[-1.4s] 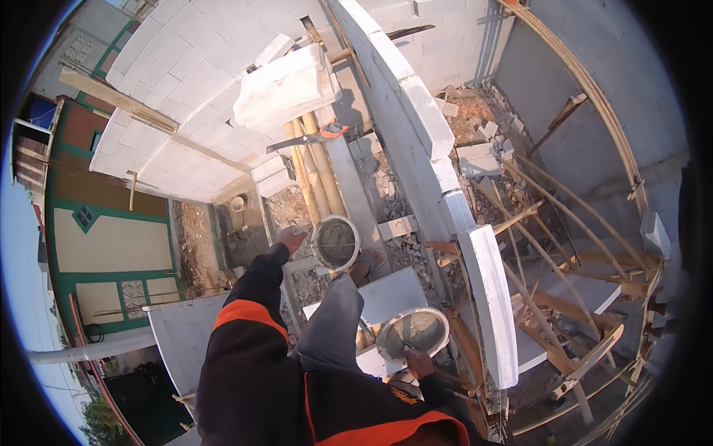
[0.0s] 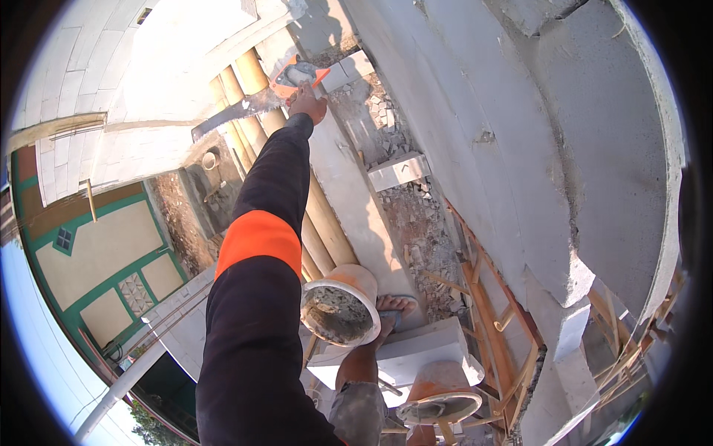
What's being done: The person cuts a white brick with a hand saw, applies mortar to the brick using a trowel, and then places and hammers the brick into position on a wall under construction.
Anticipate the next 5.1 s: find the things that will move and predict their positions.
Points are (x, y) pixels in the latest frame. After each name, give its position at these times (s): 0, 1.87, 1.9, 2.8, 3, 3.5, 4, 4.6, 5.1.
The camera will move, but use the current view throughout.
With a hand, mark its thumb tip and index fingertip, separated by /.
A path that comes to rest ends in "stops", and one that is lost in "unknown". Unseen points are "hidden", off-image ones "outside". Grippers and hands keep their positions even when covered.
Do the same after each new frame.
hand saw with orange handle: (262, 100) outside outside hidden hidden hidden hidden hidden hidden
right hand: outside (380, 428)/(384, 419) (385, 430)/(391, 420) unknown

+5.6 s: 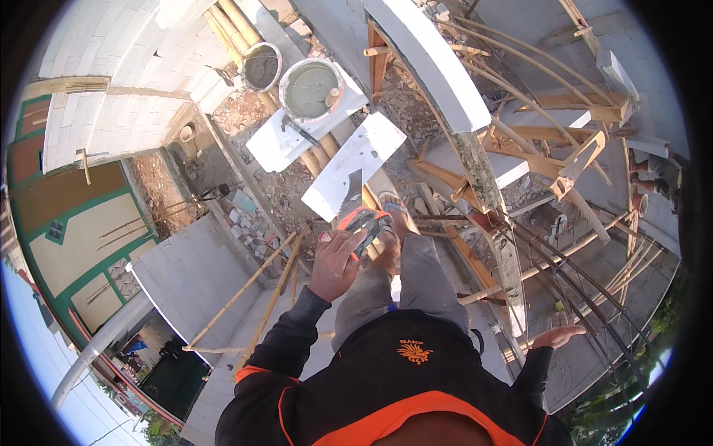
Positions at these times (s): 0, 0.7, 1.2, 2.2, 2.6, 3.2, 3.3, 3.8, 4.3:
hand saw with orange handle: (359, 217) (412, 206) (391, 213) (421, 157) (430, 167) (433, 164) (419, 163) (398, 174) (394, 172)
large white brick: (354, 163) (354, 163) (354, 163) (359, 163) (356, 165) (372, 163) stops
left hand: (359, 253)/(359, 230) (391, 216)/(382, 189) (390, 217)/(394, 219) (309, 190)/(309, 193) (307, 182)/(302, 185) (324, 176)/(316, 182) (324, 175)/(314, 182) (333, 174)/(308, 171) (350, 176)/(328, 157)
right hand: (579, 325)/(570, 310) (445, 229)/(447, 220) (442, 238)/(447, 227) (437, 190)/(440, 196) (447, 199)/(451, 198) (444, 207)/(450, 206) (435, 207)/(441, 206) (413, 208)/(418, 204) (409, 206)/(413, 202)

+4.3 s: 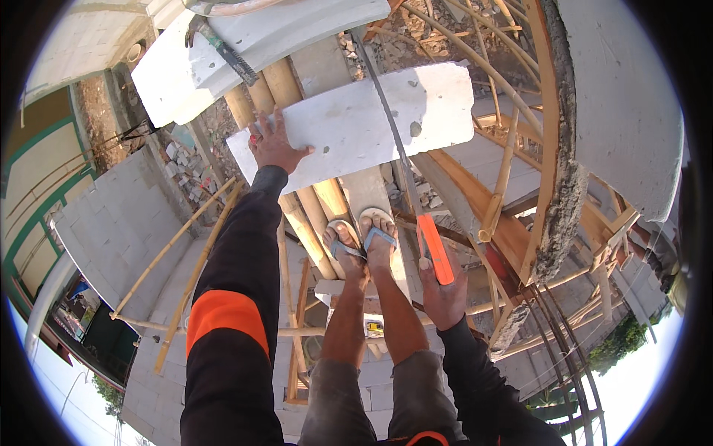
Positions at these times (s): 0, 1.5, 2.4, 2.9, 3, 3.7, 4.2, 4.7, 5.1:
hand saw with orange handle: (409, 178) (412, 199) (414, 218) (411, 211) (419, 233) (421, 231) (421, 220) (432, 236) (432, 214)
left hand: (310, 150)/(276, 108) (242, 151)/(251, 150) (228, 140)/(244, 146) (225, 138)/(239, 143) (228, 136)/(245, 141) (226, 133)/(246, 138) (231, 137)/(247, 142) (234, 131)/(254, 137) (228, 139)/(247, 144)
right hand: (427, 269)/(432, 252) (428, 284)/(437, 264) (426, 289)/(431, 269) (426, 290)/(431, 270) (431, 298)/(437, 278) (435, 301)/(439, 291) (440, 310)/(442, 296) (450, 320)/(454, 305) (449, 308)/(452, 289)

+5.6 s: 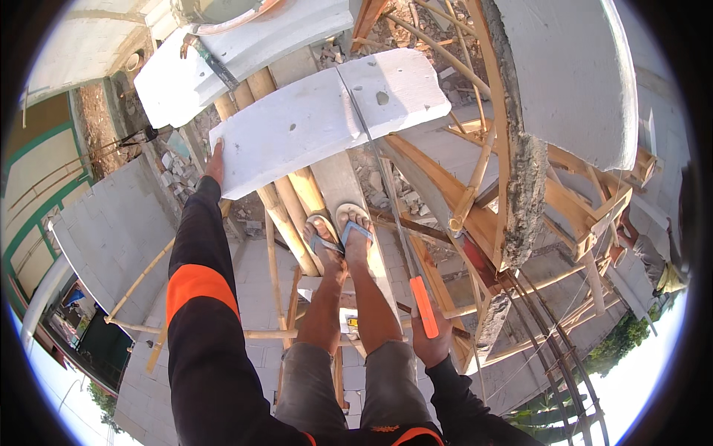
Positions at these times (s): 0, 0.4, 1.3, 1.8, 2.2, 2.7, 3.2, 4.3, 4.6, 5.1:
hand saw with orange handle: (401, 229) (402, 225) (396, 206) (401, 196) (397, 209) (389, 170) (402, 211) (277, 116) (271, 92) (273, 91)
large white brick: (329, 116) (338, 118) (341, 114) (342, 119) (340, 120) (338, 117) (341, 119) (329, 147) (338, 141) (337, 137)
left hand: (230, 136)/(246, 141) (233, 131)/(249, 137) (233, 138)/(248, 143) (232, 142)/(249, 145) (231, 138)/(249, 143) (235, 138)/(252, 142) (233, 134)/(251, 142) (262, 172)/(264, 186) (270, 173)/(273, 182) (266, 170)/(274, 178)
right hand: (418, 298)/(423, 287) (412, 302)/(421, 280) (408, 298)/(415, 276) (412, 258)/(414, 244) (412, 273)/(417, 254) (411, 245)/(415, 228) (418, 279)/(422, 262) (355, 132)/(321, 109) (317, 102)/(299, 90) (436, 55)/(449, 58)

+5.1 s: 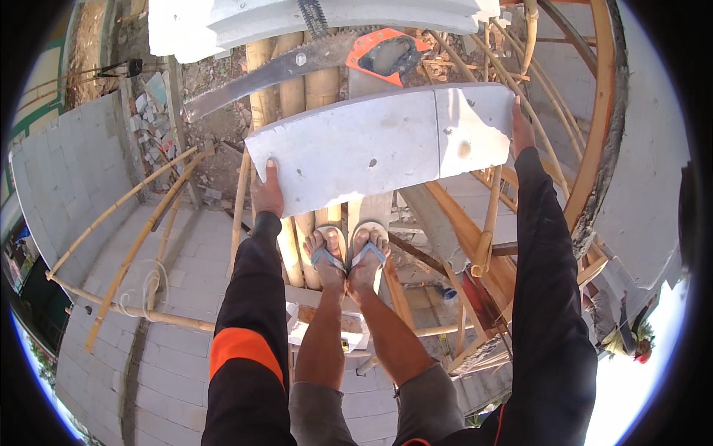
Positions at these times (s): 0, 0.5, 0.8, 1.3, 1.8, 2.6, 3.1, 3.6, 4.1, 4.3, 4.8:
large white brick: (379, 143) (354, 168) (308, 171) (291, 232) (210, 309) outside hidden (623, 350) (604, 341) (603, 338) (599, 324)
small white brick offcut: hidden hidden (440, 167) (448, 165) (349, 152) (348, 161) stops
left hand: (271, 160)/(273, 168) (227, 171)/(234, 174) (227, 172)/(230, 175) (238, 294)/(233, 276) (199, 371)/(186, 358) unknown
right hand: (516, 97)/(515, 100) (494, 149)/(475, 143) (482, 154)/(466, 149) (475, 169)/(475, 169) (370, 171)/(372, 175) outside unknown

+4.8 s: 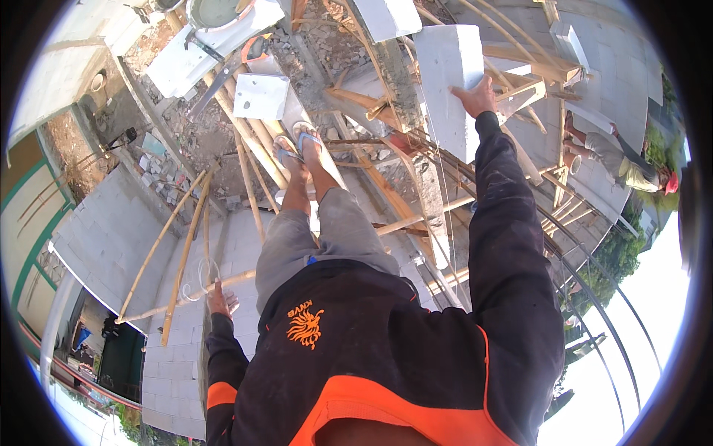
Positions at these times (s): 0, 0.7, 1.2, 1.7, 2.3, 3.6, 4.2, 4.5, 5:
large white brick: (451, 87) (441, 90) (444, 89) (444, 91) (437, 90) (447, 90) (508, 63) (395, 44) (220, 134)
left hand: (216, 280)/(220, 286) (221, 276)/(223, 283) (219, 270)/(220, 278) (223, 268)/(223, 275) (227, 266)/(229, 274) (223, 256)/(224, 263) (251, 233)/(245, 236) (359, 216)/(350, 189) (241, 168)/(229, 181)
right hand: (452, 89)/(480, 81) (443, 90)/(470, 79) (445, 89)/(471, 78) (446, 90)/(472, 79) (439, 92)/(465, 79) (454, 89)/(478, 76) (525, 70)/(536, 78) (460, 70)/(452, 54) (268, 121)/(256, 123)

